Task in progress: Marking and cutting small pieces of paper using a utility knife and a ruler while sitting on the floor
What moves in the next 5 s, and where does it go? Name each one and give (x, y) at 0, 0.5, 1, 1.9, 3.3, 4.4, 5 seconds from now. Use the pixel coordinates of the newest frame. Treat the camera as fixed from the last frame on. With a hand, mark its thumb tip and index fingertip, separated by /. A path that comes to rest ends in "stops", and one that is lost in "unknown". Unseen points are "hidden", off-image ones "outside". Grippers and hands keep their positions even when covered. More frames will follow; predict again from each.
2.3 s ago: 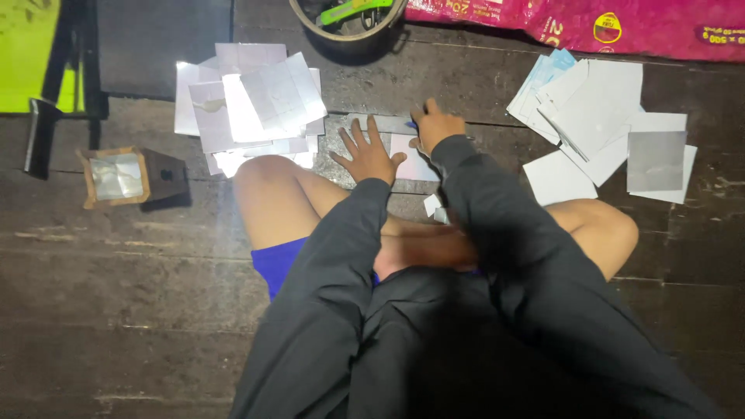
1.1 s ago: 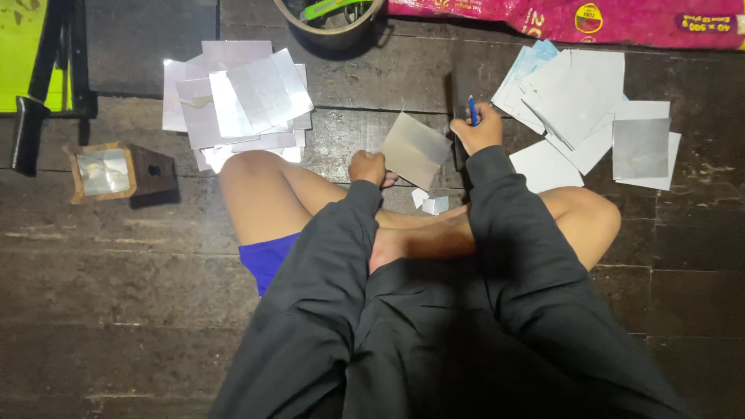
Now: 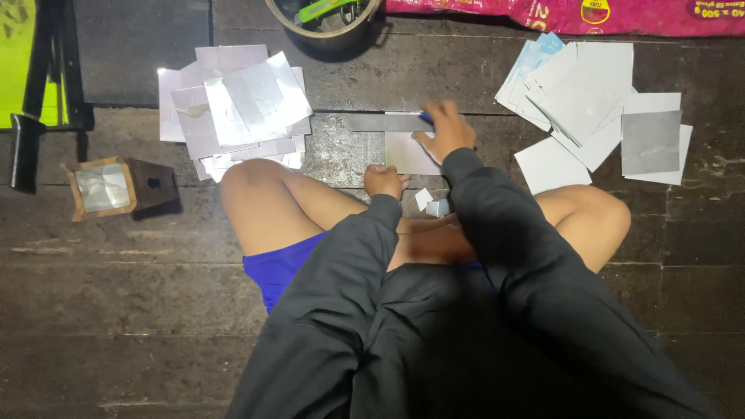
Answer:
metal ruler: (393, 122) (401, 122) (400, 121) (402, 116) (439, 100) (437, 106) (398, 127)
blue pen-like tool: (427, 119) (463, 117) (454, 120) hidden (450, 115) (454, 118) (439, 116)
left hand: (387, 168)/(385, 168) (394, 169)/(383, 169) (404, 165)/(383, 122) (390, 164)/(388, 118) (401, 147)/(380, 122) (392, 161)/(385, 161) (401, 162)/(387, 163)
right hand: (419, 135)/(425, 107) (443, 126)/(466, 117) (443, 134)/(453, 124) (399, 130)/(398, 132) (430, 124)/(448, 126) (435, 129)/(447, 123) (425, 139)/(438, 108)

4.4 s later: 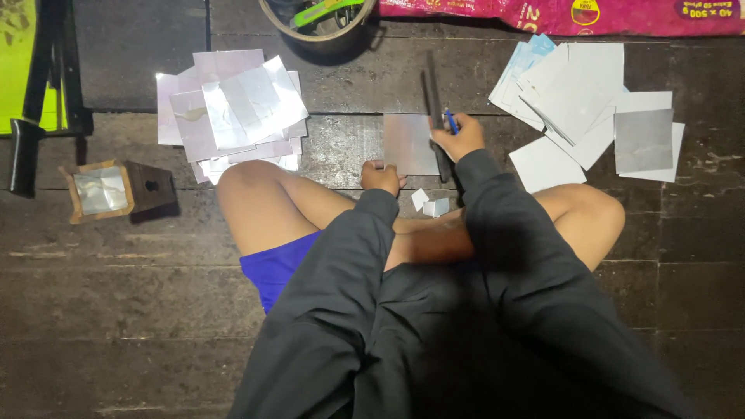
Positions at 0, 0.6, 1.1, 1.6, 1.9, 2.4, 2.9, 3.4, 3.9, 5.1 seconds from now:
metal ruler: (435, 111) (396, 132) (399, 123) (403, 123) (401, 123) (401, 124) (399, 121) (407, 124) (414, 108) (426, 123)
blue pen-like tool: (452, 122) (437, 120) (454, 123) (460, 119) (406, 143) (416, 135) (426, 127) (436, 120) (441, 116) (443, 142)
left hand: (390, 165)/(384, 165) (399, 166)/(385, 167) (400, 162)/(373, 140) (403, 160)/(386, 120) (402, 160)/(389, 120) (402, 158)/(387, 117) (394, 161)/(378, 147) (374, 139)/(357, 115) (352, 94)/(338, 63) (392, 135)/(384, 113)
right hand: (433, 133)/(445, 127) (423, 143)/(435, 112) (447, 137)/(454, 121) (455, 123)/(458, 116) (416, 146)/(410, 136) (428, 136)/(428, 137) (428, 133)/(430, 108) (428, 143)/(439, 117) (434, 139)/(446, 119) (440, 150)/(450, 136)

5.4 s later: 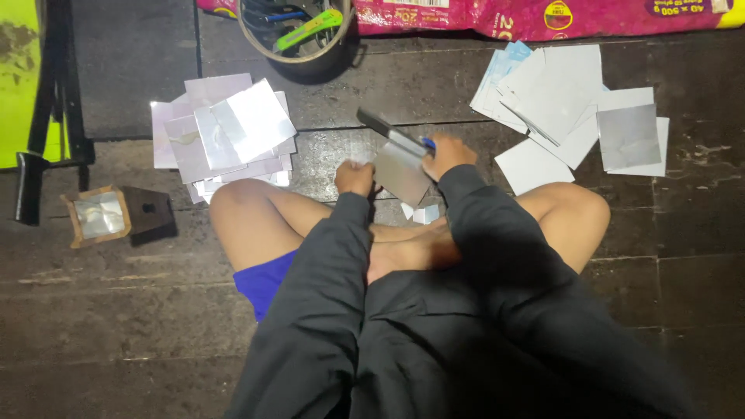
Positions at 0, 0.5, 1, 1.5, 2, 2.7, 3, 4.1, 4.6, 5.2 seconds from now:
metal ruler: (399, 137) (399, 126) (394, 144) (393, 133) (395, 133) (376, 132) (391, 134) (464, 123) (454, 128) (471, 134)
blue pen-like tool: (430, 143) (432, 134) (434, 140) (439, 128) (430, 132) hidden hidden (483, 130) (442, 153) (451, 150)
shiny square sheet: (403, 172) (402, 153) (403, 158) (407, 157) (407, 157) (393, 167) (408, 159) (413, 148) (418, 140) (422, 132)
left hand: (372, 170)/(364, 168) (375, 177)/(371, 178) (378, 176)/(373, 178) (388, 173)/(376, 132) (389, 171)/(376, 131) (387, 171)/(377, 133) (387, 170)/(375, 130) (430, 169)/(380, 143) (426, 163)/(387, 145) (419, 153)/(386, 145)
right hand: (428, 158)/(431, 143) (432, 141)/(429, 130) (435, 154)/(431, 135) (423, 144)/(439, 131) (427, 136)/(433, 128) (383, 141)/(381, 142) (446, 134)/(448, 139) (461, 145)/(487, 126) (441, 166)/(455, 159) (448, 162)/(466, 150)

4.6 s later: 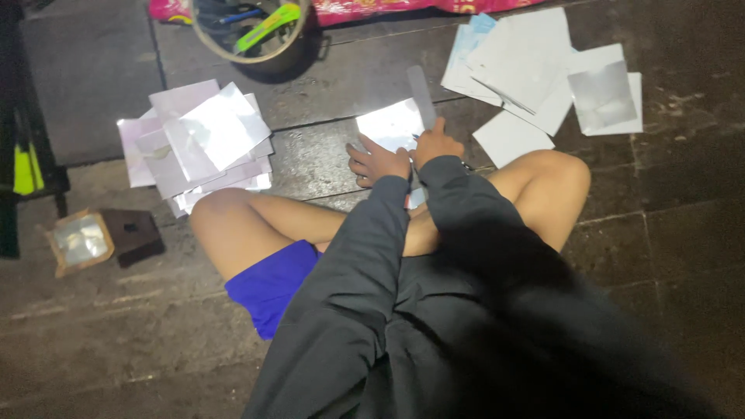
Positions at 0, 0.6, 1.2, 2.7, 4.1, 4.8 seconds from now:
metal ruler: (426, 112) (445, 115) (445, 115) (445, 115) (443, 108) (366, 132)
blue pen-like tool: (417, 139) (426, 135) (434, 121) hidden (451, 111) (409, 123)
shiny square sheet: (391, 128) (395, 120) (397, 135) (217, 129) (239, 120) (239, 120)
shiny square sheet with wavy mark: (602, 95) (602, 95) (602, 95) (608, 124) (374, 148) (370, 149)
left hand: (401, 151)/(360, 137) (395, 141)/(361, 137) (378, 137)/(367, 138) (247, 154)/(229, 139) (362, 159)/(346, 153) (362, 157)/(348, 154)
right hand: (417, 151)/(431, 143) (425, 147)/(441, 133) (421, 143)/(437, 128) (586, 151)/(651, 121) (445, 130)/(459, 109) (408, 140)/(405, 118)

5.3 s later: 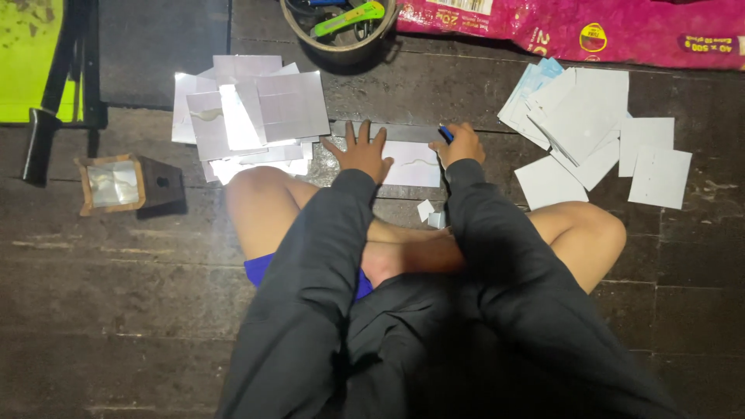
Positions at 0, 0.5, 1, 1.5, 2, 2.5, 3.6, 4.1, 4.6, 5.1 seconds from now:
metal ruler: (396, 133) (397, 133) (398, 133) (394, 131) (392, 132) (492, 118) (486, 120) (404, 139) (404, 131) (397, 127)
blue pen-like tool: (446, 134) (446, 134) (395, 144) (403, 137) (410, 130) (506, 127) (498, 130) (427, 135) (446, 129) (433, 129)
shiny square sheet with wavy mark: (411, 158) (412, 157) (397, 163) (399, 158) (403, 159) (405, 152) (402, 154) (406, 159) (414, 154) (411, 153)
left hand: (389, 158)/(383, 132) (384, 162)/(385, 134) (385, 164)/(386, 134) (382, 163)/(382, 132) (382, 161)/(371, 116) (381, 159)/(362, 135) (380, 166)/(371, 166) (384, 167)/(377, 168) (398, 161)/(371, 126) (400, 162)/(380, 125)
right hand: (434, 146)/(449, 131) (450, 142)/(447, 132) (404, 148)/(400, 144) (420, 148)/(421, 152) (413, 145)/(410, 125) (493, 146)/(513, 129) (481, 153)/(503, 136) (431, 153)/(430, 130) (434, 147)/(448, 129) (435, 136)/(442, 133)

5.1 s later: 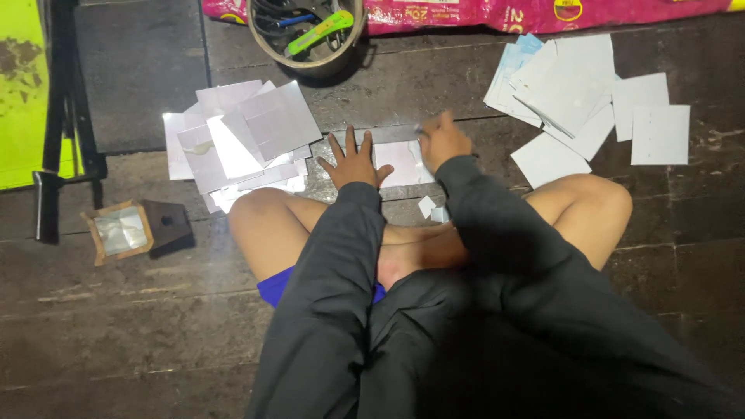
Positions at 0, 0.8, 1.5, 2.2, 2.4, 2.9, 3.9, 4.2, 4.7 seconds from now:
metal ruler: (387, 134) (387, 129) (388, 135) (497, 108) (497, 108) (498, 98) (379, 146) (383, 136) (389, 134)
blue pen-like tool: (421, 132) (413, 129) (405, 127) (444, 135) (421, 138) (416, 141) (404, 148) (410, 136) (456, 115)
shiny square sheet with wavy mark: (402, 158) (424, 149) (400, 155) (398, 149) (403, 159) (387, 153) (397, 165) (396, 161) (402, 157)
left hand: (391, 169)/(367, 135) (374, 164)/(365, 132) (382, 166)/(357, 139) (401, 160)/(376, 145) (388, 145)/(367, 135) (364, 172)/(361, 168) (381, 163)/(361, 161) (382, 159)/(359, 135) (385, 162)/(363, 130)
right hand: (424, 139)/(431, 135) (375, 146)/(375, 146) (416, 132)/(414, 127) (434, 148)/(454, 129) (409, 149)/(415, 140) (501, 130)/(520, 104) (411, 154)/(401, 144) (407, 145)/(405, 131) (452, 120)/(455, 110)

